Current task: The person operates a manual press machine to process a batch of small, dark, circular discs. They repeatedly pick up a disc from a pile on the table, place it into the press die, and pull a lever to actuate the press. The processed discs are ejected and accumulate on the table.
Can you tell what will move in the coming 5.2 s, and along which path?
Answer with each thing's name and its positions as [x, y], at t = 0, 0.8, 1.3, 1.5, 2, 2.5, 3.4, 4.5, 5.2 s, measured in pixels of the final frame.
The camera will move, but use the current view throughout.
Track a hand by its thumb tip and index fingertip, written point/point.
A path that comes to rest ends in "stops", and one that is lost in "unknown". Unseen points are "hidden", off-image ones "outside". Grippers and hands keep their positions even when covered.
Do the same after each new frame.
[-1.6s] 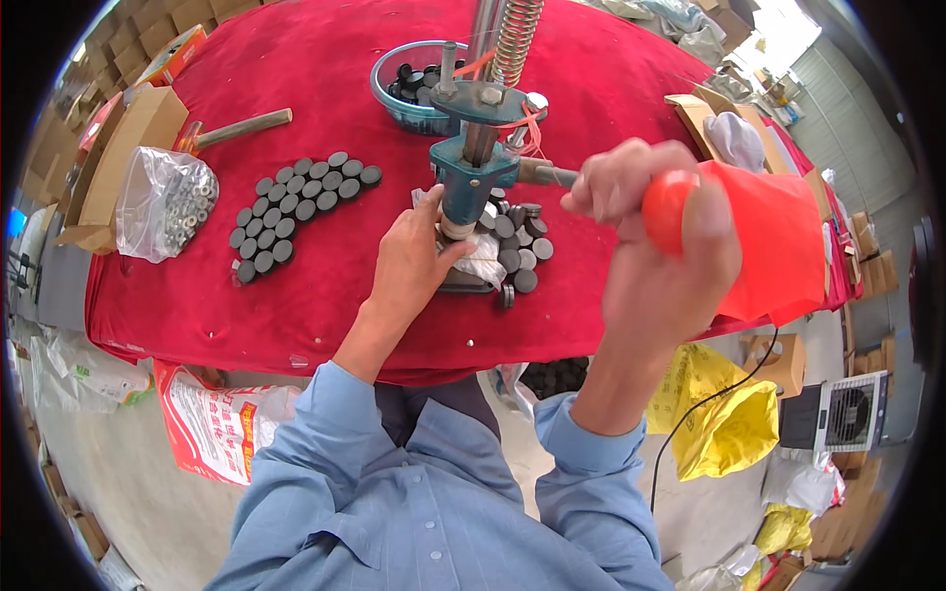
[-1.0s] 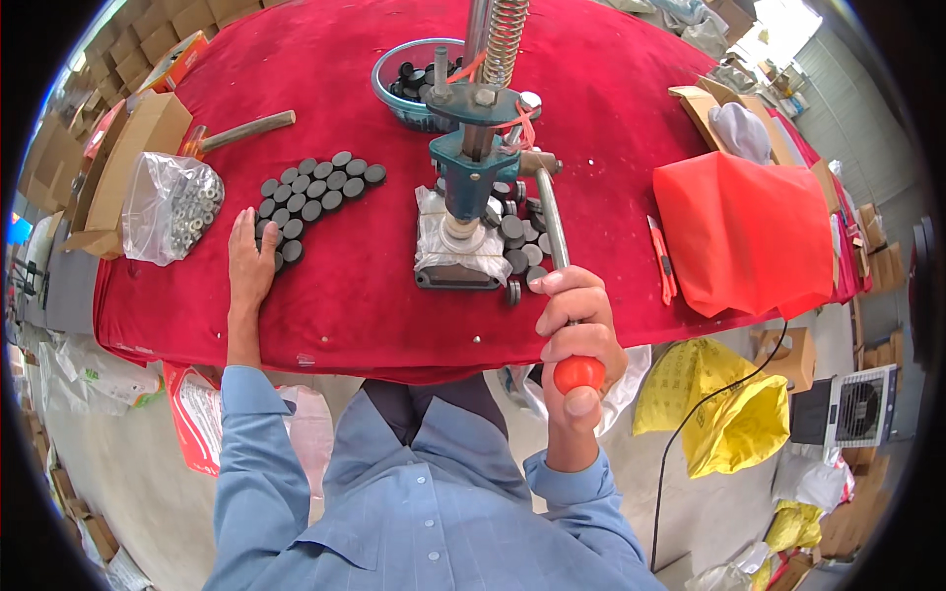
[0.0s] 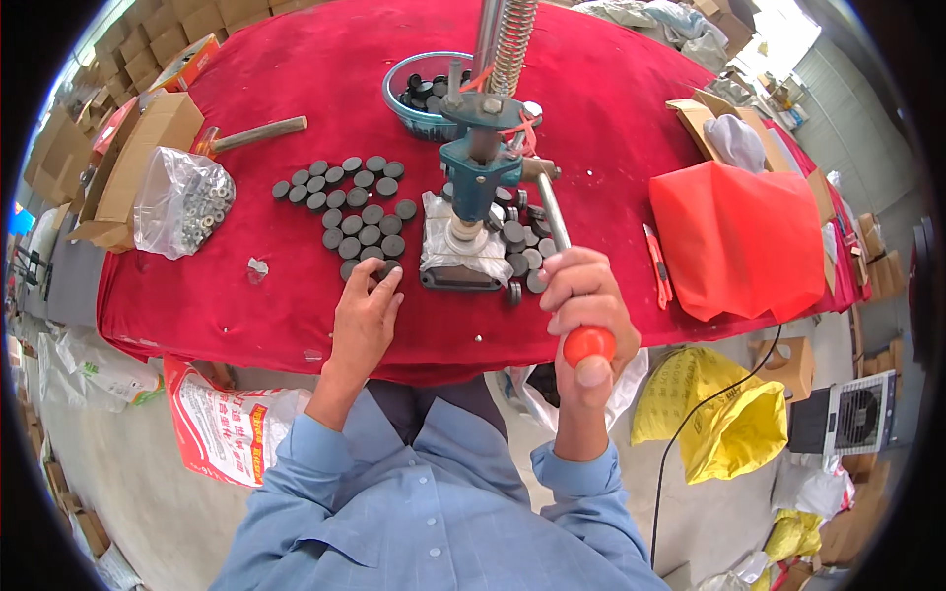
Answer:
press lever with red ball knob: [588, 346] [644, 183] [640, 227] [645, 211] [638, 211] [637, 258] [630, 293] [591, 345] [629, 296]
small dark disc: [387, 270] [455, 240] hidden hidden hidden hidden hidden hidden hidden
small dark disc: [405, 210] [405, 210] [413, 213] [413, 216] [455, 241] [457, 242] hidden hidden hidden
small dark disc: [390, 225] [390, 225] [390, 225] [390, 225] [390, 225] [390, 225] [445, 235] hidden hidden
small dark disc: [393, 245] [393, 245] [393, 245] [393, 245] [393, 245] hidden hidden [407, 236] [459, 239]
left hand: [397, 298]/[397, 270] [459, 251]/[448, 212] [410, 227]/[418, 197] [406, 232]/[413, 201] [478, 245]/[454, 191] [465, 246]/[444, 194] [448, 251]/[432, 204] [410, 241]/[406, 217] [473, 245]/[452, 197]
right hand: [588, 370]/[553, 321] [669, 145]/[598, 181] [648, 198]/[592, 214] [669, 192]/[594, 210] [664, 196]/[588, 208] [619, 265]/[584, 246] [619, 310]/[579, 273] [582, 365]/[554, 321] [637, 311]/[578, 279]

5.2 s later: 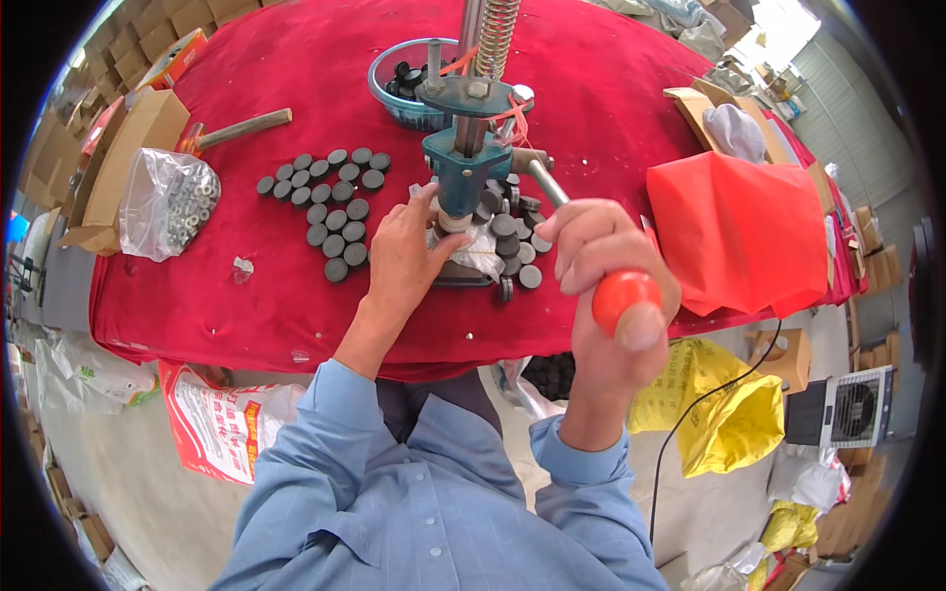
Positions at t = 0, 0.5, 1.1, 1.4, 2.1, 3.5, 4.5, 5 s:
press lever with red ball knob: [625, 301] [573, 363] [653, 197] [608, 325] [570, 366] [570, 366] [624, 302] [576, 360]
small dark disc: [355, 254] [372, 256] [448, 232] [449, 237] hidden hidden hidden hidden
small dark disc: hidden hidden [346, 264] [346, 264] [346, 264] [393, 261] [447, 231] hidden
left hand: [461, 238]/[438, 188] [381, 279]/[388, 248] [455, 240]/[440, 187] [446, 241]/[427, 200] [350, 283]/[324, 246] [398, 271]/[401, 246] [464, 238]/[438, 192] [342, 260]/[330, 237]
right hand: [634, 321]/[569, 280] [558, 389]/[535, 338] [689, 175]/[593, 195] [610, 353]/[557, 301] [561, 397]/[532, 341] [574, 396]/[537, 339] [633, 321]/[570, 278] [569, 391]/[536, 337]

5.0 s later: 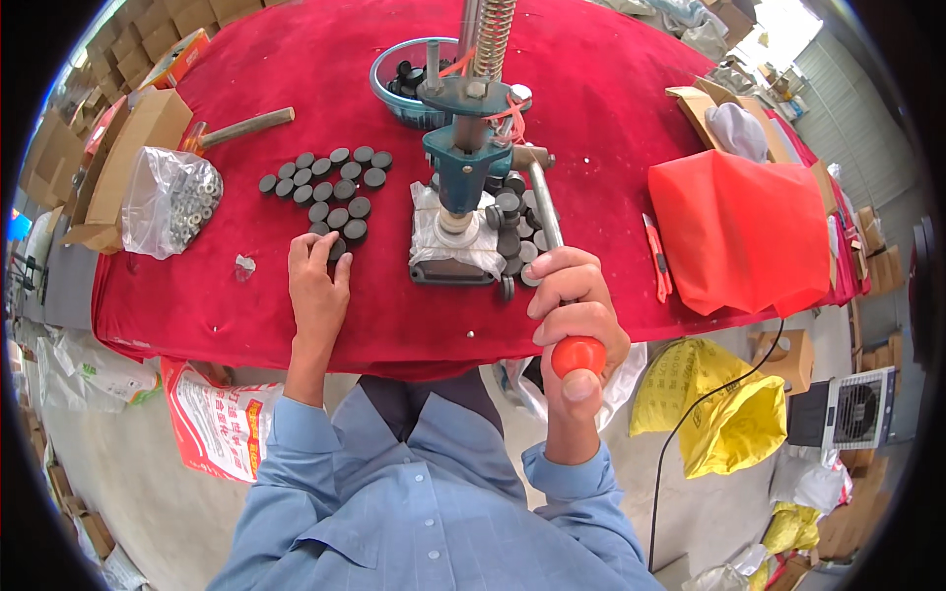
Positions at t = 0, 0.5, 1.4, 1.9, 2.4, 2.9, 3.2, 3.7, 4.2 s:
press lever with red ball knob: [578, 358] [607, 326] [649, 220] [585, 351] [593, 345] [649, 183] [570, 364] [579, 361] [649, 214]
small dark disc: [337, 248] [396, 238] [450, 231] hidden hidden hidden hidden hidden hidden
small dark disc: [355, 229] [355, 229] [355, 229] [359, 235] [415, 233] [446, 230] hidden hidden hidden
small dark disc: [359, 207] [359, 207] [359, 207] [359, 207] [359, 207] [359, 207] [362, 212] [367, 219] [445, 229]
left hand: [345, 258]/[333, 235] [404, 251]/[389, 216] [457, 238]/[438, 192] [364, 252]/[358, 225] [422, 246]/[407, 210] [459, 237]/[442, 193] [405, 222]/[394, 189] [378, 229]/[376, 204] [453, 244]/[435, 195]
right hand: [570, 388]/[538, 334] [600, 353]/[560, 302] [664, 214]/[591, 215] [581, 386]/[545, 326] [589, 372]/[552, 318] [680, 154]/[593, 180] [565, 392]/[535, 340] [583, 391]/[543, 334] [670, 219]/[588, 212]

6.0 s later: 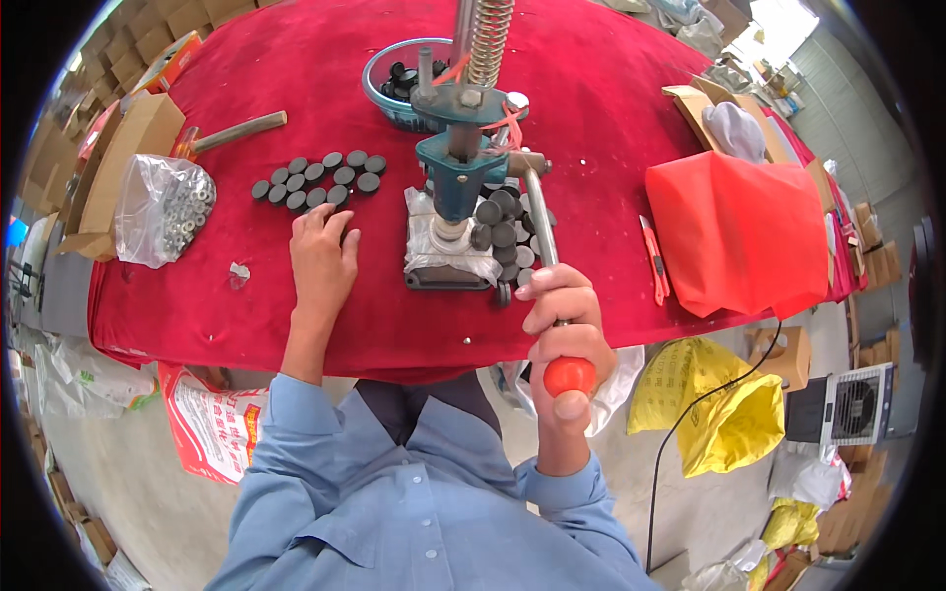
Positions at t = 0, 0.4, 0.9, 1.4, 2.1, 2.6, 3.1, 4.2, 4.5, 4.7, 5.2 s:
press lever with red ball knob: [569, 377] [565, 380] [650, 212] [596, 352] [640, 251] [643, 169] [566, 381] [607, 337] [566, 370] [566, 375] [581, 367]
small dark disc: hidden [340, 239] [426, 237] hidden hidden hidden hidden hidden hidden hidden hidden
small dark disc: [337, 194] [337, 194] [337, 194] [337, 194] [371, 191] [440, 238] hidden hidden hidden hidden hidden
small dark disc: hidden hidden hidden hidden hidden [341, 197] [341, 197] [346, 200] [347, 201] [344, 213] [407, 241]
left hand: [360, 229]/[356, 208] [349, 248]/[339, 220] [441, 250]/[421, 199] [434, 237]/[417, 194] [382, 199]/[372, 180] [459, 241]/[430, 192] [345, 213]/[333, 190] [402, 212]/[385, 185] [348, 209]/[343, 183] [345, 216]/[339, 194] [405, 251]/[398, 205]
right hand: [564, 403]/[533, 350] [568, 413]/[531, 353] [682, 196]/[595, 209] [591, 383]/[546, 324] [651, 254]/[570, 237] [671, 130]/[587, 177] [554, 408]/[522, 356] [595, 365]/[548, 309] [546, 406]/[525, 347] [547, 408]/[526, 352] [560, 399]/[538, 340]

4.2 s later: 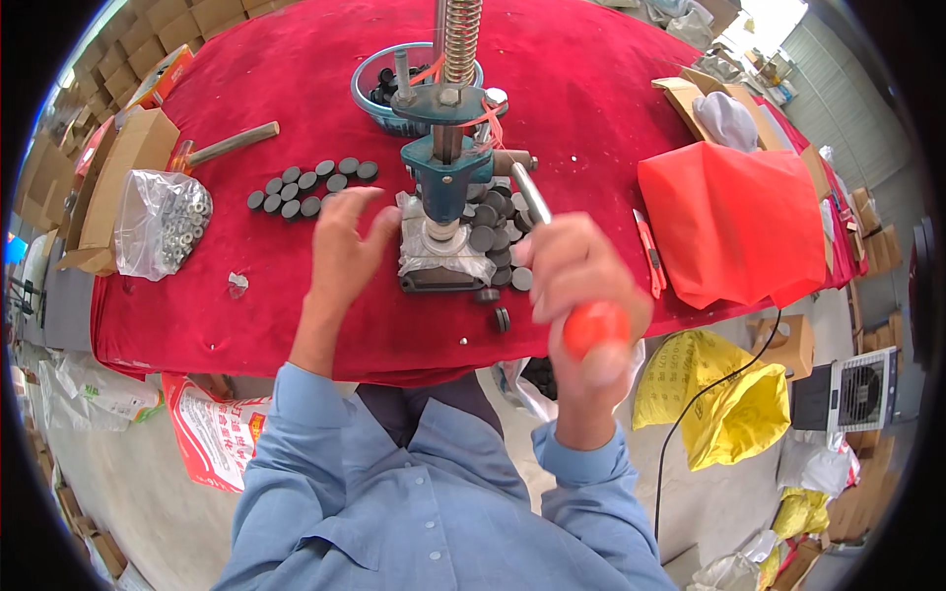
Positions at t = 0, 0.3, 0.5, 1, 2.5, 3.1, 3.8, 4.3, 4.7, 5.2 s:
press lever with red ball knob: [596, 329] [559, 365] [560, 369] [573, 361] [566, 363] [582, 353] [574, 367] [563, 370] stops
small dark disc: [339, 206] [341, 207] [338, 218] [399, 244] hidden hidden hidden hidden hidden hidden
small dark disc: [367, 170] [367, 170] [367, 170] [367, 170] [367, 168] [398, 223] hidden hidden hidden hidden
left hand: [395, 215]/[378, 190] [343, 215]/[337, 189] [340, 222]/[334, 200] [400, 254]/[390, 209] [366, 179]/[364, 154] [407, 235]/[394, 189] [397, 206]/[381, 171] [365, 183]/[361, 157] [345, 223]/[338, 187] [334, 207]/[330, 180]
right hand: [584, 358]/[537, 304] [540, 401]/[518, 343] [541, 403]/[519, 348] [552, 393]/[529, 336] [545, 400]/[527, 341] [560, 393]/[537, 327] [565, 391]/[532, 333] [558, 404]/[524, 349] stops

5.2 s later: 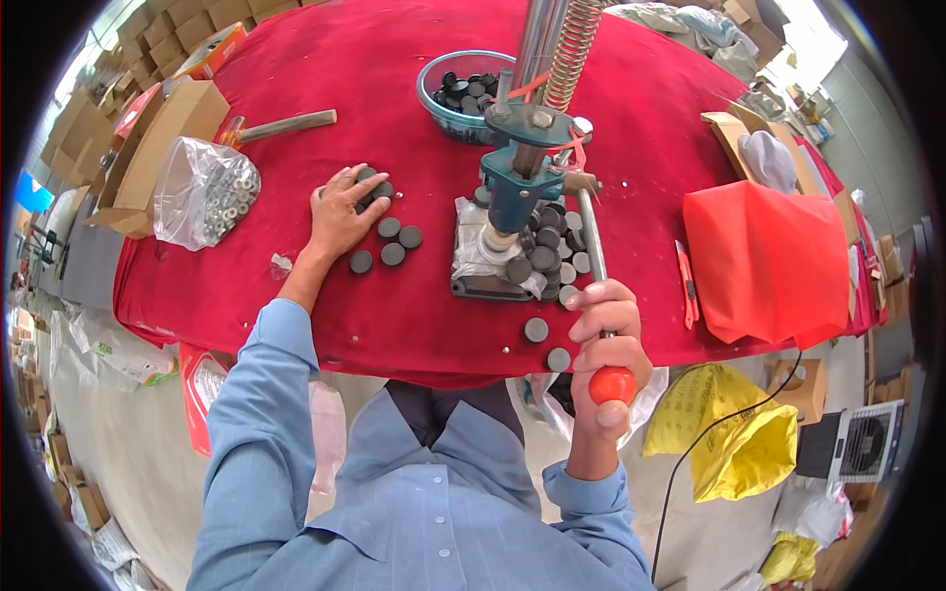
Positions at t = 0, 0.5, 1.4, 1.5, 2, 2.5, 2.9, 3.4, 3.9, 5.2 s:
press lever with red ball knob: [612, 386] [609, 384] [694, 176] [694, 191] [606, 381] [690, 225] [643, 351] [638, 359] [696, 230] [695, 213]
small dark disc: [361, 262] [363, 269] [484, 243] [484, 241] hidden hidden hidden hidden hidden hidden
small dark disc: [409, 236] [409, 236] [409, 236] [409, 236] [418, 249] [487, 245] hidden hidden hidden hidden
small dark disc: [392, 254] [392, 254] [392, 254] [392, 254] [392, 254] [392, 254] [392, 254] [408, 258] [487, 246] hidden
small dark disc: [389, 228] [389, 228] [389, 228] [389, 228] [389, 228] [389, 228] [389, 228] [389, 228] [389, 228] [488, 248]
left hand: [383, 203]/[382, 175] [368, 280]/[364, 251] [496, 252]/[485, 208] [502, 250]/[484, 203] [420, 262]/[421, 239] [496, 255]/[482, 208] [477, 253]/[459, 220] [412, 268]/[406, 244] [504, 252]/[483, 207] [505, 253]/[482, 204]
right hand: [607, 420]/[576, 365] [608, 418]/[571, 356] [722, 149]/[643, 192] [722, 165]/[644, 202] [594, 405]/[572, 357] [719, 209]/[637, 226] [634, 378]/[597, 329] [627, 380]/[593, 333] [724, 214]/[640, 226] [727, 196]/[640, 213]

